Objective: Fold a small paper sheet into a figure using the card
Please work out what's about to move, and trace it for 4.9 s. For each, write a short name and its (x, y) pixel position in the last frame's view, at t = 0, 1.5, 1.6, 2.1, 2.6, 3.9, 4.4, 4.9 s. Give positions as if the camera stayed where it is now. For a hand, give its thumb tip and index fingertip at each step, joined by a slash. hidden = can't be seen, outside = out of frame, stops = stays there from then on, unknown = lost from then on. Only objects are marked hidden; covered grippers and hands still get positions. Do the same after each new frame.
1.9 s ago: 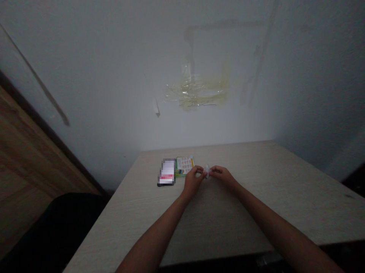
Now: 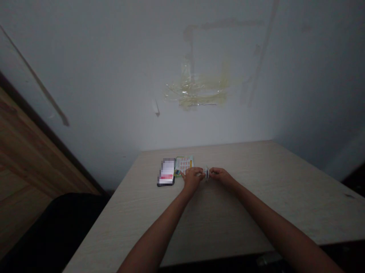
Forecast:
small folded paper figure: (207, 174) (206, 171) (205, 171) (206, 171) (208, 171) (227, 163) stops
right hand: (208, 175)/(209, 177) (209, 173)/(207, 174) (209, 173)/(206, 173) (210, 171)/(207, 165) (213, 174)/(213, 173) (230, 165)/(231, 167) (229, 167)/(231, 165) (214, 174)/(210, 168)

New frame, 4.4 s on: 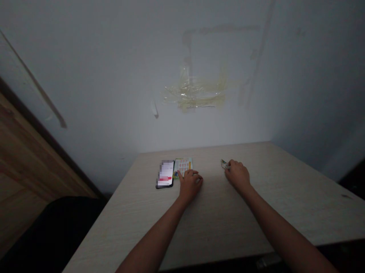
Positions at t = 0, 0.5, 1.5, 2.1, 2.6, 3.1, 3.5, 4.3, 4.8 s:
colorful printed paper sheet: (184, 168) (184, 168) (184, 168) (184, 168) (184, 167) (184, 167) (185, 167) (198, 170) (205, 174)
left hand: (202, 180)/(202, 181) (198, 178)/(199, 175) (194, 175)/(194, 170) (195, 175)/(192, 173) (192, 172)/(190, 173) (195, 176)/(192, 176) (191, 176)/(192, 175) (206, 183)/(207, 178) (199, 176)/(198, 173)
right hand: (228, 168)/(230, 167) (213, 175)/(209, 169) (210, 180)/(205, 174) (210, 180)/(206, 173) (210, 180)/(206, 174) (210, 180)/(206, 174) (210, 180)/(206, 174) (210, 180)/(205, 177) (214, 178)/(211, 172)

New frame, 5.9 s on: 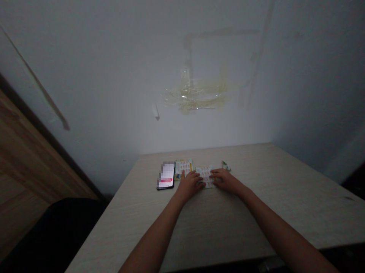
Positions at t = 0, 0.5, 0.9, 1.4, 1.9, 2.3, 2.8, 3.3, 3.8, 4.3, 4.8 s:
right hand: (214, 183)/(209, 177) (213, 189)/(210, 178) (213, 183)/(211, 178) (212, 177)/(214, 180) (211, 176)/(212, 173) (211, 180)/(209, 180) (213, 178)/(209, 178) (214, 177)/(211, 177) (212, 178)/(209, 179) stops

